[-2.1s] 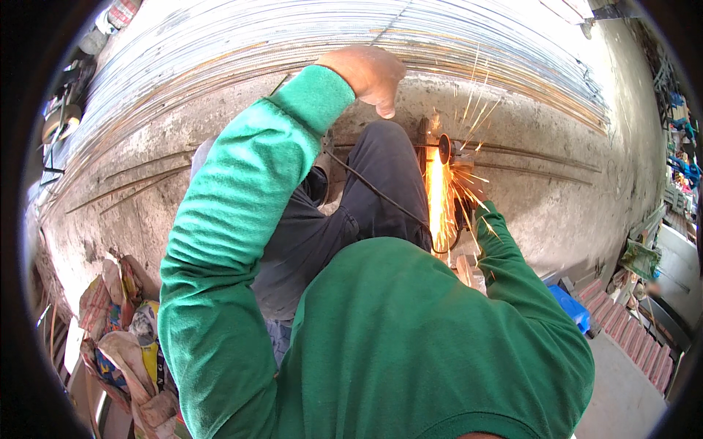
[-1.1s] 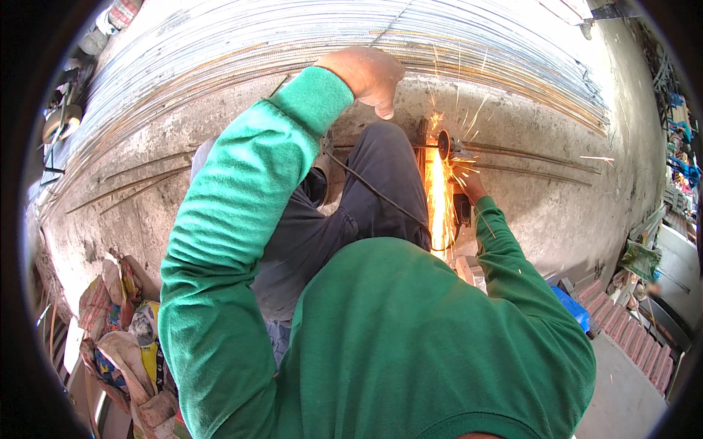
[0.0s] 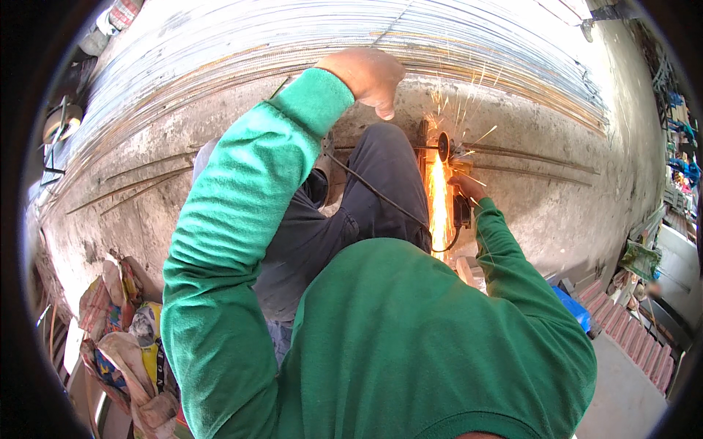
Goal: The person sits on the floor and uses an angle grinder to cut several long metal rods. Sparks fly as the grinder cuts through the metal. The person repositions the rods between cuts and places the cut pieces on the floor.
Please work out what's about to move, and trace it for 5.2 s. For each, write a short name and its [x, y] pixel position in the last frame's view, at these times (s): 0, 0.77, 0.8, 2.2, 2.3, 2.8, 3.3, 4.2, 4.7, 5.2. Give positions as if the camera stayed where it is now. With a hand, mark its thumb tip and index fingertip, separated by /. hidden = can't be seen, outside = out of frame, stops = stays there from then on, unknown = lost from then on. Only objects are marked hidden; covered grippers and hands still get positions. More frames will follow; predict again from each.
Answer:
orange angle grinder: [459, 175] [459, 178] [459, 179] [540, 125] [536, 113] [503, 97] [487, 101] [393, 102] [397, 106] [388, 105]
left hand: [375, 116]/[391, 76] [375, 118]/[392, 77] [375, 119]/[391, 78] [462, 135]/[464, 98] [474, 122]/[473, 87] [447, 96]/[440, 78] [433, 115]/[424, 93] [367, 120]/[369, 104] [375, 123]/[375, 108] [365, 121]/[370, 100]
right hand: [451, 177]/[452, 179] [450, 184]/[452, 188] [450, 184]/[452, 187] [545, 121]/[540, 112] [539, 106]/[534, 101] [507, 89]/[500, 82] [487, 97]/[476, 86] [492, 156]/[488, 165] [482, 157]/[481, 162] [476, 161]/[474, 165]

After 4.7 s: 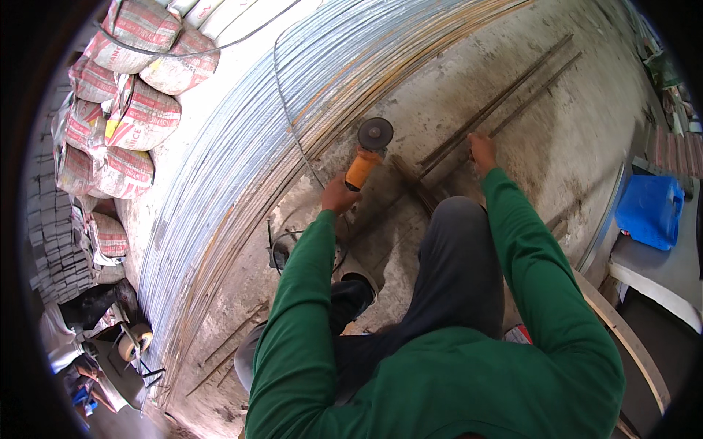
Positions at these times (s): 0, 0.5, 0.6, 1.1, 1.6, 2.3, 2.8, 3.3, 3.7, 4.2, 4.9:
orange angle grinder: [361, 167] [356, 172] [357, 172] [356, 191] [359, 203] stops
long steel rebar rod: [379, 213] [379, 213] [379, 213] [379, 213] [373, 226] [392, 230] [400, 230] [391, 231] [387, 233] [389, 230] [391, 225]
short cut rebar piece: [494, 108] [494, 108] [494, 108] [494, 108] [506, 110] [534, 120] [541, 129] [585, 136] [656, 155] [568, 119] [574, 127]
left hand: [359, 196]/[349, 182] [352, 200]/[340, 180] [352, 200]/[339, 180] [352, 221]/[340, 201] [350, 230]/[337, 204] [403, 228]/[396, 229] [418, 224]/[412, 230] [419, 227]/[412, 232] [418, 228]/[412, 231] [409, 230]/[405, 230] [418, 223]/[411, 229]
right hand: [470, 134]/[475, 137] [468, 144]/[471, 146] [469, 145]/[471, 148] [462, 122]/[466, 127] [490, 116]/[483, 120] [529, 114]/[515, 121] [538, 116]/[530, 126] [558, 125]/[543, 132] [535, 128]/[520, 138] [456, 139]/[453, 147] [551, 110]/[541, 119]

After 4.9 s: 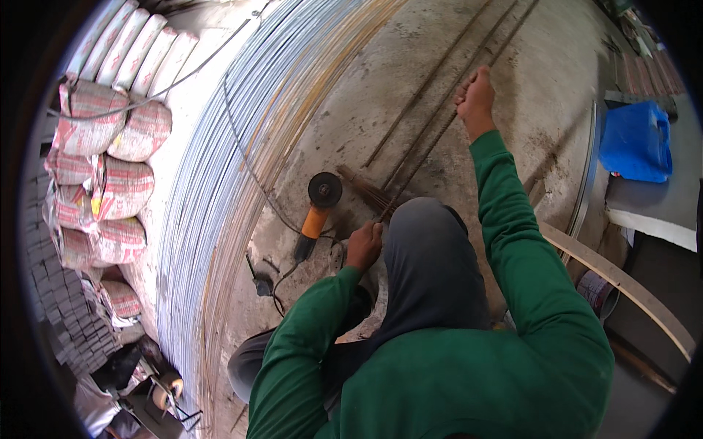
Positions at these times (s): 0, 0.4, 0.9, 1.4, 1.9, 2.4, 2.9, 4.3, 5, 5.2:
long steel rebar rod: [373, 227] [361, 232] [349, 226] [348, 222] [351, 219] [351, 216] [349, 219] [401, 170] [338, 253] [357, 241]
short cut rebar piece: [478, 79] [488, 96] [455, 106] [460, 97] [474, 100] [459, 107] [468, 109] [479, 88] stops
short cut rebar piece: [448, 97] [448, 97] [448, 97] [460, 84] [472, 96] [458, 102] [457, 85] stops
left hand: [378, 224]/[374, 231] [366, 232]/[363, 234] [354, 221]/[351, 227] [353, 220]/[350, 225] [354, 218]/[352, 224] [355, 214]/[351, 221] [354, 216]/[351, 222] [408, 175]/[405, 174] [285, 305]/[279, 300] [304, 309]/[302, 308]
right hand: [486, 69]/[476, 82] [480, 99]/[466, 104] [431, 125]/[434, 136] [419, 139]/[425, 139] [449, 129]/[454, 133] [443, 119]/[451, 120] [452, 119]/[458, 126] [399, 218]/[401, 227] [474, 62]/[466, 61] [476, 40]/[471, 41]

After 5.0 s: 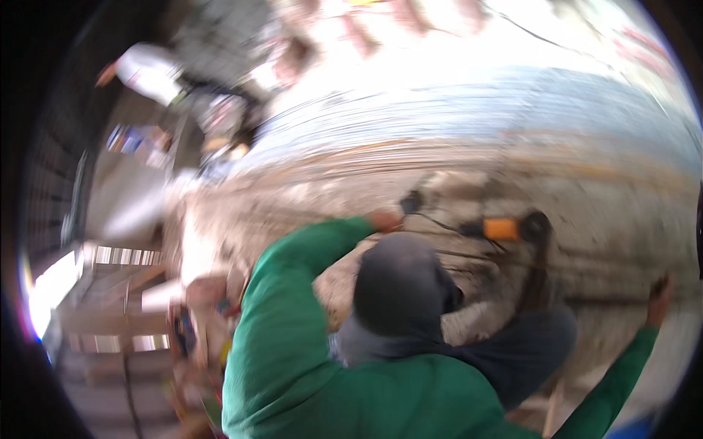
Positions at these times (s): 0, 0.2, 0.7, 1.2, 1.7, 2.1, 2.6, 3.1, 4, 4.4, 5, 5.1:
long steel rebar rod: [472, 258] [496, 267] [520, 266] [522, 263] [532, 260] [532, 258] [534, 257] [535, 257] [519, 252] stops
left hand: [400, 235]/[399, 226] [402, 251]/[399, 249] [444, 266]/[445, 261] [454, 264]/[452, 257] [448, 255]/[442, 256] [451, 254]/[445, 255] [460, 253]/[454, 255] [464, 252]/[457, 252] [466, 252]/[458, 249] [437, 249]/[434, 240] [375, 271]/[372, 271] [376, 270]/[374, 270]
right hand: [662, 276]/[661, 268] [678, 266]/[676, 262] [625, 255]/[617, 265] [594, 257]/[586, 260] [622, 255]/[614, 259] [622, 252]/[613, 255] [624, 251]/[617, 254] [627, 250]/[619, 253] [614, 249]/[609, 255] stops

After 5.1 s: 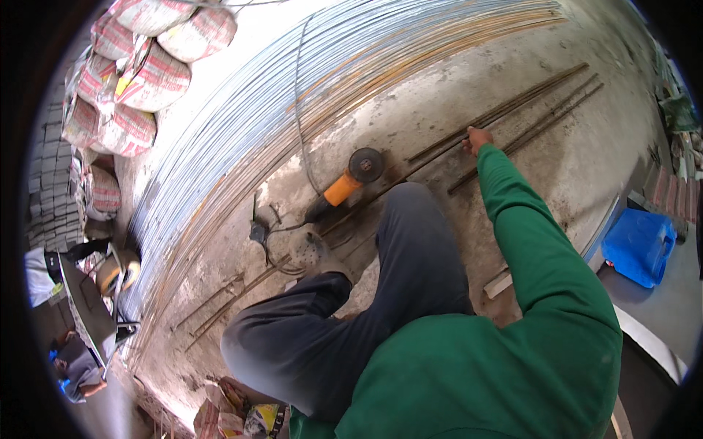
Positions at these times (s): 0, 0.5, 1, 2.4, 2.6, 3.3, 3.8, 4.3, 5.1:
orange angle grinder: [342, 188] [342, 188] [342, 188] [342, 188] [342, 188] [342, 188] [349, 181] [297, 129] [150, 98]
long steel rebar rod: [384, 191] [369, 207] [373, 206] [371, 204] [373, 203] [376, 197] [395, 186] [369, 201] [333, 221]
left hand: [279, 297]/[279, 298] [243, 241]/[240, 237] [305, 207]/[297, 196] [287, 325]/[265, 293] [285, 322]/[266, 291] [300, 247]/[293, 224] [357, 190]/[346, 176] [297, 145]/[289, 122] [180, 108]/[151, 84]

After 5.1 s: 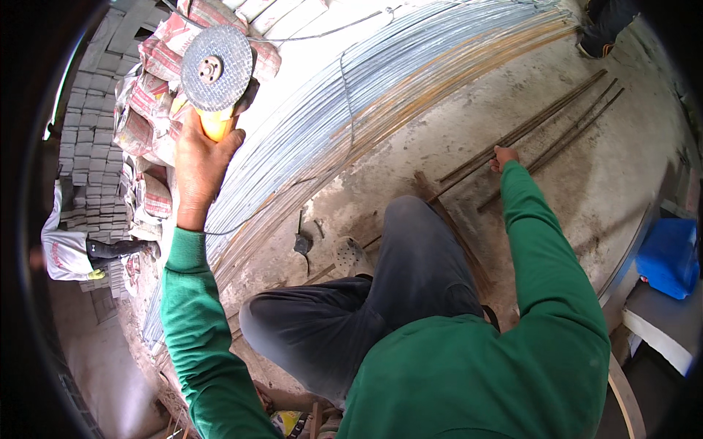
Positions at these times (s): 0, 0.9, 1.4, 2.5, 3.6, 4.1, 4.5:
orange angle grinder: [215, 121] [372, 72] [451, 70] [487, 72] [486, 84] [493, 93] [492, 48]
long steel rebar rod: [373, 240] [421, 201] [421, 201] [421, 201] hidden hidden hidden
left hand: [238, 130]/[214, 111] [389, 78]/[379, 69] [452, 81]/[432, 51] [463, 135]/[441, 129] [490, 155]/[480, 140] [469, 187]/[460, 159] [453, 178]/[439, 150]
right hand: [498, 146]/[501, 152] [427, 89]/[407, 89] [445, 57]/[430, 48] [477, 60]/[468, 57] [460, 86]/[476, 77] [476, 88]/[475, 85] [476, 37]/[471, 32]

